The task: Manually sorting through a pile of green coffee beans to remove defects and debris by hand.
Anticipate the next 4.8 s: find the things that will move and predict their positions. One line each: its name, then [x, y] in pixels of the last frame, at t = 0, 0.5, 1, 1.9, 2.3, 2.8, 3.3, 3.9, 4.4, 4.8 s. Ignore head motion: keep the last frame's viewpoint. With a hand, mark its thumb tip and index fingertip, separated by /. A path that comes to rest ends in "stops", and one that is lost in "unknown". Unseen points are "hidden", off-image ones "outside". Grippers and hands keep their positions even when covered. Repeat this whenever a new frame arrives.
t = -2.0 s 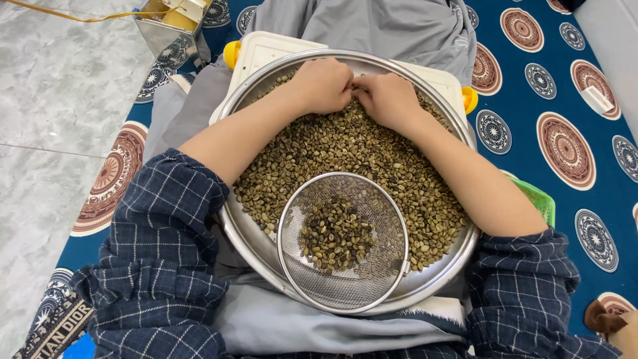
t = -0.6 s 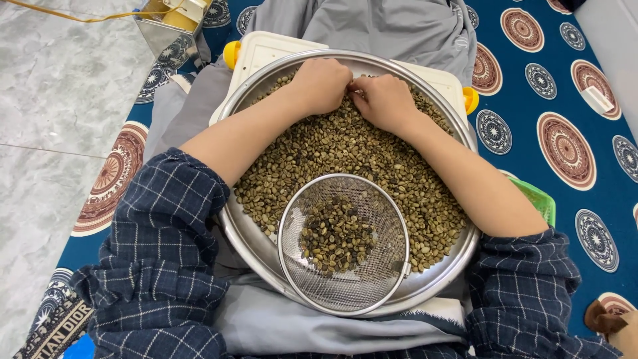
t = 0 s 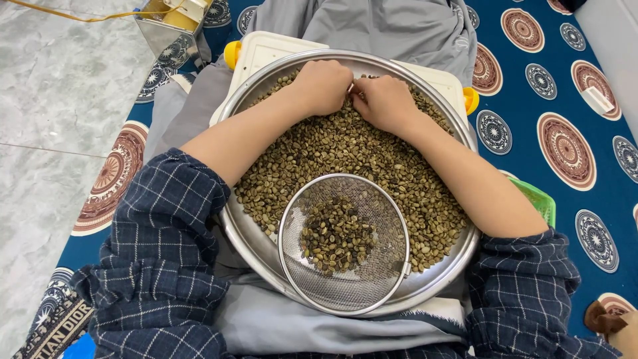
left hand: [339, 92]/[337, 90] [338, 92]/[333, 90] [332, 83]/[331, 76] [333, 91]/[333, 87] [337, 94]/[335, 89] [349, 64]/[346, 71] [341, 79]/[339, 81] [340, 94]/[336, 91] [342, 87]/[339, 84] [341, 89]/[336, 91]
right hand: [359, 98]/[362, 95] [373, 71]/[370, 78] [380, 68]/[377, 75] [357, 93]/[354, 89] [355, 95]/[355, 91] [382, 64]/[384, 73] [354, 93]/[349, 86] [357, 100]/[360, 93] [360, 85]/[361, 90] [389, 56]/[391, 68]

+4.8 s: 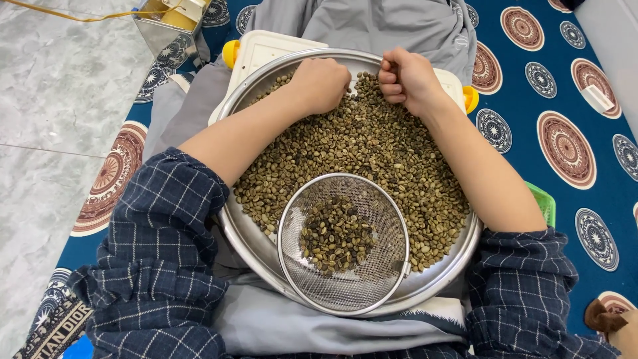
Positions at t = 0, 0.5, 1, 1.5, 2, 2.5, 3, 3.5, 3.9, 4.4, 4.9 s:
left hand: [340, 88]/[335, 89] [330, 84]/[325, 77] [339, 91]/[335, 91] [343, 93]/[343, 92] [347, 90]/[340, 84] [336, 63]/[336, 75] [352, 68]/[335, 85] [348, 80]/[342, 79] [345, 79]/[346, 75] [344, 76]/[349, 75] [349, 78]/[351, 76]
right hand: [387, 54]/[390, 66] [359, 90]/[357, 84] [357, 96]/[360, 91] [360, 94]/[364, 91] [367, 94]/[368, 93] [364, 107]/[360, 100] [375, 75]/[372, 82] [376, 83]/[373, 77] [367, 83]/[373, 82] [376, 82]/[374, 77] [373, 80]/[371, 77]

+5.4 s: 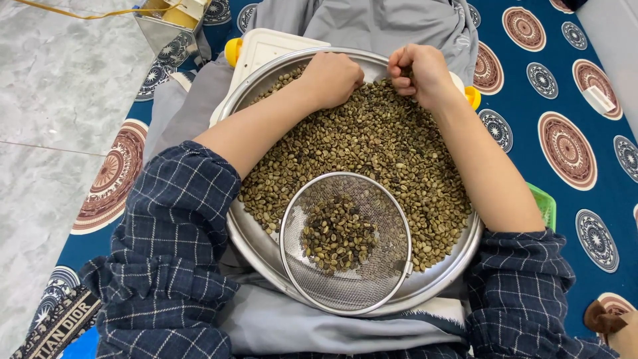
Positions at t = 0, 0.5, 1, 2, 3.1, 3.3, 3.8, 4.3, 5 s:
left hand: [352, 83]/[354, 83] [351, 83]/[347, 85] [351, 84]/[346, 84] [349, 82]/[348, 82] [350, 84]/[351, 83] [352, 86]/[348, 85] [350, 84]/[344, 84] [346, 42]/[345, 55] [346, 59]/[347, 77]
right hand: [403, 60]/[393, 63] [369, 90]/[367, 88] [365, 88]/[374, 85] [366, 91]/[363, 88] [386, 69]/[378, 76] [372, 90]/[364, 83] [370, 93]/[372, 92] [405, 59]/[397, 60] [370, 87]/[378, 90]

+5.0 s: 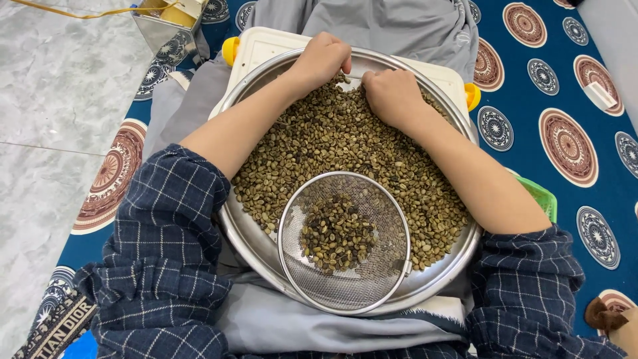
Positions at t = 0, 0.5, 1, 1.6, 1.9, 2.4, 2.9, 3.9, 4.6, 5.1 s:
left hand: [345, 56]/[346, 74] [350, 76]/[356, 81] [352, 83]/[351, 83] [357, 85]/[359, 80] [358, 87]/[360, 88] [358, 70]/[350, 69] [337, 27]/[336, 39] [352, 47]/[344, 71] [350, 89]/[352, 88] [346, 93]/[341, 93]
right hand: [370, 85]/[378, 87] [401, 54]/[393, 57] [381, 91]/[367, 82] [383, 62]/[379, 63] [415, 50]/[411, 47] [374, 83]/[366, 75] [370, 84]/[373, 80] [380, 67]/[380, 75] [374, 76]/[372, 80] [374, 84]/[371, 83]

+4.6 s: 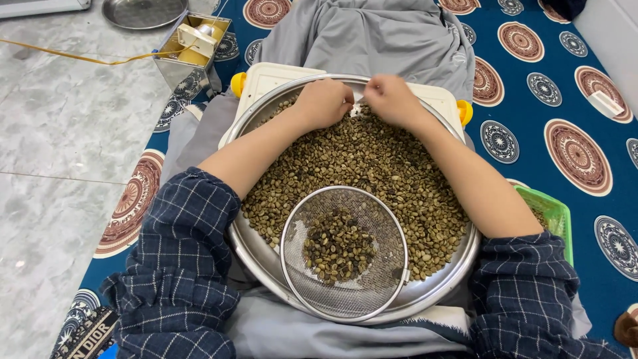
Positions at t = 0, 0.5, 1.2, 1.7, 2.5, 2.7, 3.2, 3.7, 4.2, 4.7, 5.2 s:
left hand: [345, 105]/[347, 104] [342, 109]/[338, 109] [336, 82]/[339, 91] [342, 108]/[345, 106] [346, 109]/[340, 107] [351, 103]/[342, 102] [344, 95]/[344, 98] [347, 107]/[348, 108] [345, 100]/[346, 101] [345, 106]/[343, 110] [343, 107]/[337, 111]
right hand: [366, 93]/[365, 96] [365, 99]/[364, 99] [371, 84]/[369, 91] [365, 104]/[359, 103] [356, 112]/[358, 109] [360, 104]/[362, 102] [384, 86]/[377, 87] [363, 111]/[359, 113] [360, 106]/[357, 109] [387, 63]/[376, 87] [367, 115]/[365, 112]

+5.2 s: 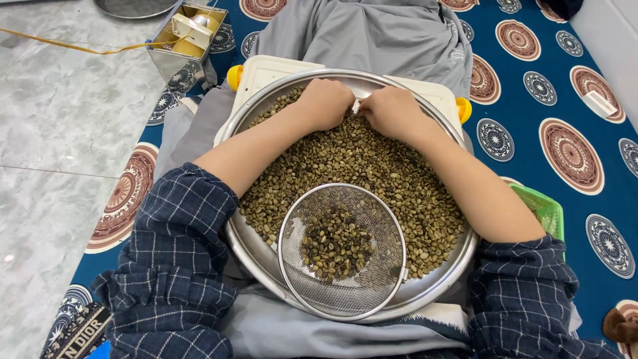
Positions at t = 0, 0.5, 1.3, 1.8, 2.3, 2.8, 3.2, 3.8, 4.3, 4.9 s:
left hand: [343, 104]/[337, 108] [347, 107]/[344, 108] [349, 75]/[348, 83] [342, 102]/[346, 99] [346, 93]/[342, 91] [344, 101]/[339, 102] [349, 66]/[347, 73] [330, 64]/[333, 74] [333, 67]/[335, 77] [333, 92]/[332, 93]
right hand: [367, 112]/[365, 109] [378, 75]/[375, 81] [369, 94]/[370, 92] [367, 79]/[360, 86] [390, 57]/[380, 75] [357, 108]/[354, 104] [354, 90]/[358, 110] [349, 106]/[348, 99] [351, 96]/[347, 94] [392, 61]/[393, 71]

